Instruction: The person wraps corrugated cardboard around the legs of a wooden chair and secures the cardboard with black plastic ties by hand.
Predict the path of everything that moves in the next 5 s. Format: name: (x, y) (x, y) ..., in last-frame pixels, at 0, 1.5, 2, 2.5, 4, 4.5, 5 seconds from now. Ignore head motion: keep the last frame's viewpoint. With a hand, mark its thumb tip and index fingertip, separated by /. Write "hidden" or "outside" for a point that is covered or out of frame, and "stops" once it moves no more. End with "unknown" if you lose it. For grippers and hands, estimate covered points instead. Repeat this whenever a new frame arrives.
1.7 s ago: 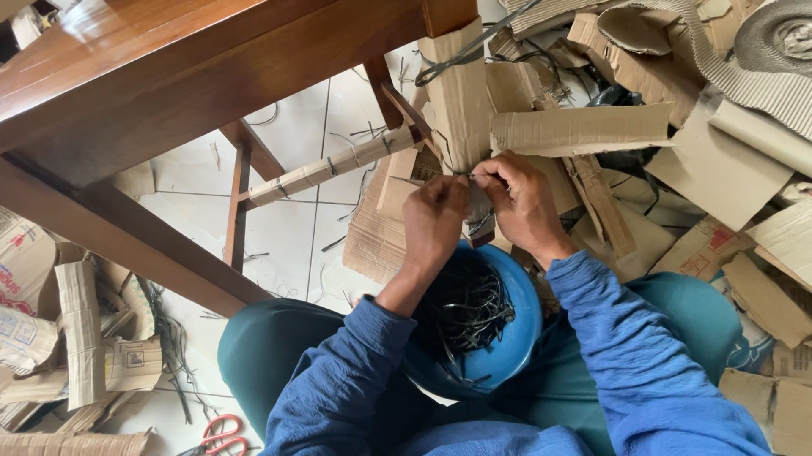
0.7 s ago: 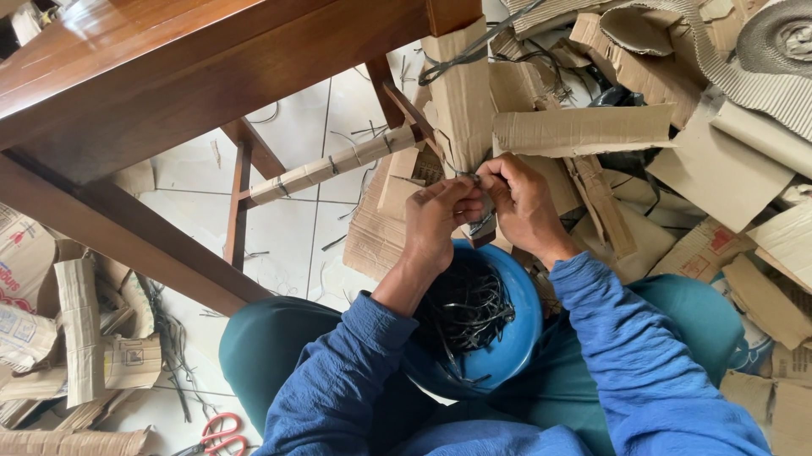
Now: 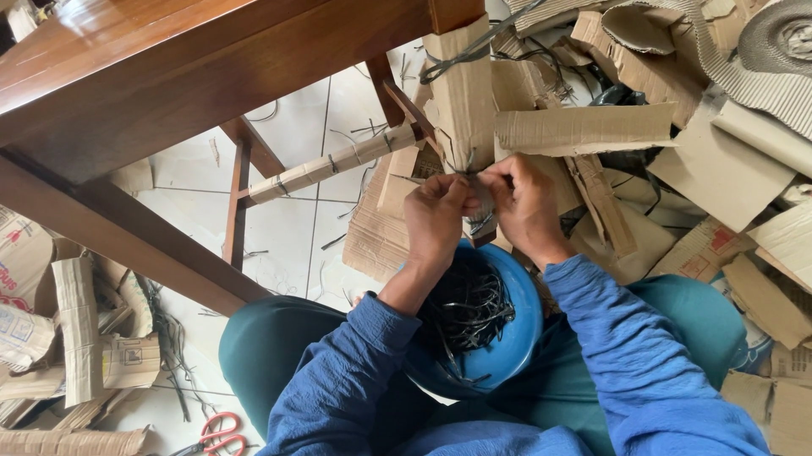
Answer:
left hand: (463, 182)/(471, 184) (379, 191)/(372, 184) (311, 113)/(319, 111) (385, 151)/(392, 152) (364, 171)/(367, 166) (434, 142)/(427, 140) (424, 151)/(428, 150)
right hand: (482, 173)/(487, 175) outside unknown

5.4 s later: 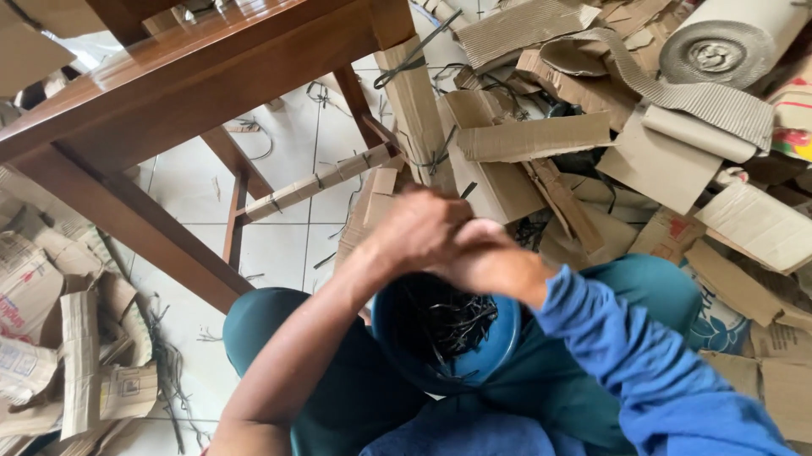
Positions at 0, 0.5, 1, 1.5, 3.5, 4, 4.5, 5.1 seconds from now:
blue plastic bucket: (445, 323) (445, 323) (445, 323) (445, 323) (445, 323) (445, 323) (445, 323) (404, 340)
left hand: (490, 225)/(466, 219) (682, 266)/(651, 259) outside/(699, 414) outside/(673, 447) (680, 423)/(682, 392) unknown
right hand: (418, 278)/(441, 269) (489, 191)/(500, 189) (611, 82)/(600, 79) (574, 74)/(560, 74) (515, 225)/(511, 233) (539, 153)/(530, 153) (501, 201)/(492, 202) (448, 292)/(447, 285)

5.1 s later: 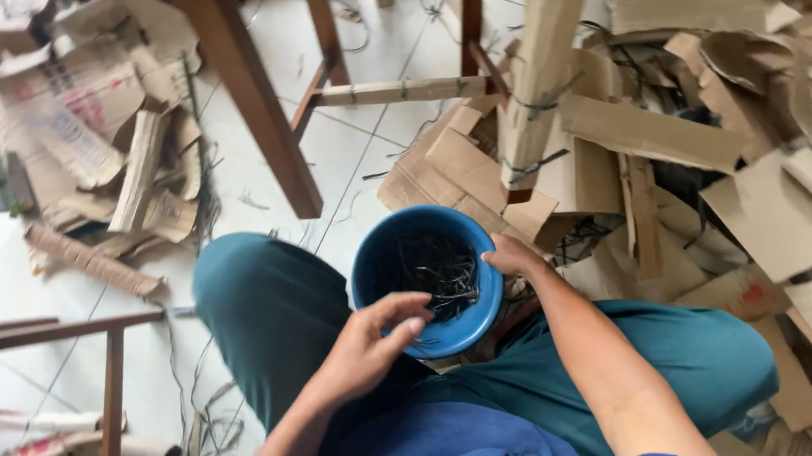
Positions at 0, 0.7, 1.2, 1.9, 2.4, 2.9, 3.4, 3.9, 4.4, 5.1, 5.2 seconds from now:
blue plastic bucket: (426, 276) (341, 253) (302, 263) (347, 222) (356, 233) stops
folded cardboard sleeve: (138, 171) (138, 171) (138, 171) (124, 163) (142, 167) (162, 166) (177, 139) (170, 43) (256, 83) (275, 111) (276, 112)
left hand: (422, 322)/(431, 298) (308, 286)/(319, 262) (144, 270)/(144, 246) (130, 224)/(99, 223) (154, 223)/(127, 226) (156, 203)/(147, 203) (186, 176)/(182, 177) (164, 110)/(162, 104) (215, 179)/(221, 171) (249, 66)/(208, 17) (250, 61)/(228, 27)
right hand: (483, 254)/(483, 248) (414, 223)/(407, 203) (360, 222)/(355, 219) (412, 209)/(417, 198) (441, 218)/(443, 236) (498, 245)/(508, 249) (497, 260)/(499, 259) (362, 311)/(387, 321) (236, 156)/(261, 110) (281, 118)/(297, 116) (283, 120)/(300, 115)

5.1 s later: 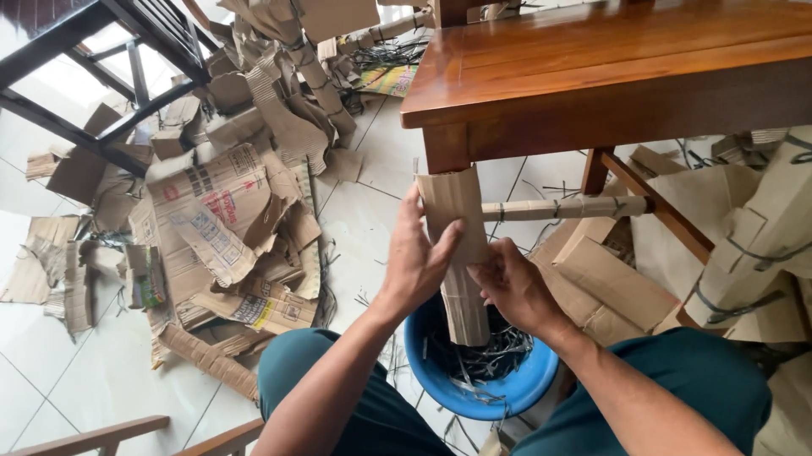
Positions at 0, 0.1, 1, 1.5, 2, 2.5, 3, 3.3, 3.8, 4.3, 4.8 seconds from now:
folded cardboard sleeve: (459, 253) (459, 253) (458, 248) (455, 231) (454, 240) (458, 253) (453, 256) stops
black plastic tie: hidden hidden hidden hidden (487, 282) (503, 178) (478, 197) (481, 199) (481, 198) (481, 199) (420, 198)
left hand: (466, 226)/(423, 179) (469, 223)/(436, 185) (476, 214)/(412, 173) (481, 213)/(417, 181) (493, 215)/(422, 171) (444, 210)/(419, 171) (442, 181)/(464, 190) (445, 170)/(457, 170) (428, 178)/(446, 183) (441, 153)/(457, 142) (409, 208)/(413, 195)
right hand: (471, 264)/(481, 258) (472, 265)/(484, 257) (470, 285)/(475, 223) (483, 321)/(480, 299) (492, 283)/(501, 301) (522, 202)/(499, 196) (462, 205)/(460, 189) (461, 204)/(459, 191) (456, 202)/(453, 189) (456, 203)/(455, 190) (455, 206)/(467, 202)

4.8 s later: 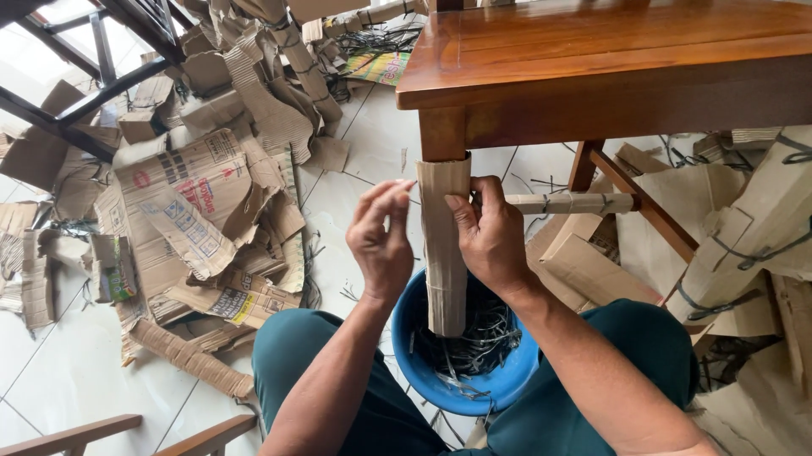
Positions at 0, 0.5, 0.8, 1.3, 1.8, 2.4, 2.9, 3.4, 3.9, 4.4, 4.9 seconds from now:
black plastic tie: (416, 185) (436, 202) (486, 194) (493, 194) (474, 211) (452, 200) (449, 192) (451, 206) (446, 199) (444, 195) (432, 196)
left hand: (405, 195)/(409, 181) (474, 230)/(482, 223) (483, 200)/(489, 186) (472, 197)/(487, 193) (462, 209)/(485, 196) (454, 185)/(458, 186) (444, 179)/(449, 169) (451, 221)/(447, 202) (444, 210)/(444, 210) (428, 207)/(434, 210) (416, 190)/(417, 204)
right hand: (451, 194)/(463, 191) (449, 196)/(469, 197) (470, 198)/(473, 200) (481, 213)/(479, 222) (516, 197)/(507, 188) (484, 207)/(489, 215) (456, 204)/(450, 196) (457, 203)/(455, 208) (456, 203)/(466, 207) (480, 190)/(486, 199) (445, 215)/(448, 240)

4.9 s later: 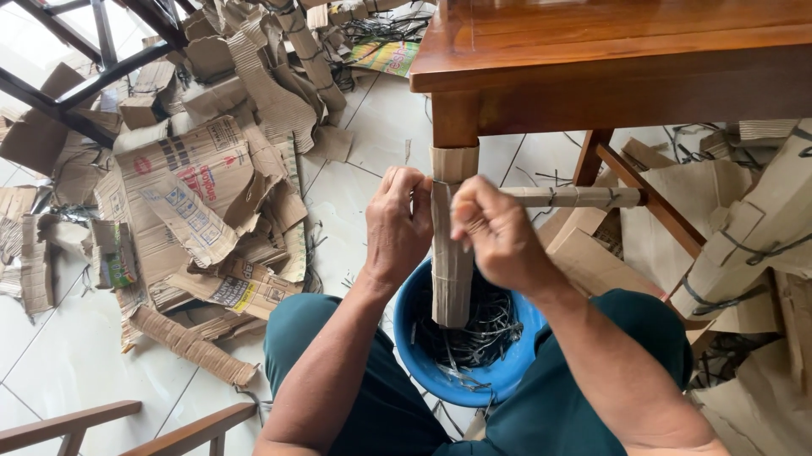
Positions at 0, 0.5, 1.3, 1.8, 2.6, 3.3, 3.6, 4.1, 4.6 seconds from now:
black plastic tie: (441, 184) (440, 182) (465, 171) (456, 186) (460, 179) (459, 171) (466, 163) (451, 168) (449, 166)
left hand: (425, 178)/(425, 193) (408, 170)/(425, 185) (465, 198)/(462, 178) (457, 193)/(461, 190) (447, 178)/(444, 181) (448, 186)/(434, 157) (448, 196)/(436, 160) stops
right hand: (454, 202)/(456, 228) (485, 170)/(478, 195) (475, 194)/(482, 206) (453, 185)/(440, 170) (467, 186)/(457, 158) (460, 178)/(469, 175) (461, 176)/(463, 175) (462, 182)/(456, 176) (460, 183)/(453, 175)

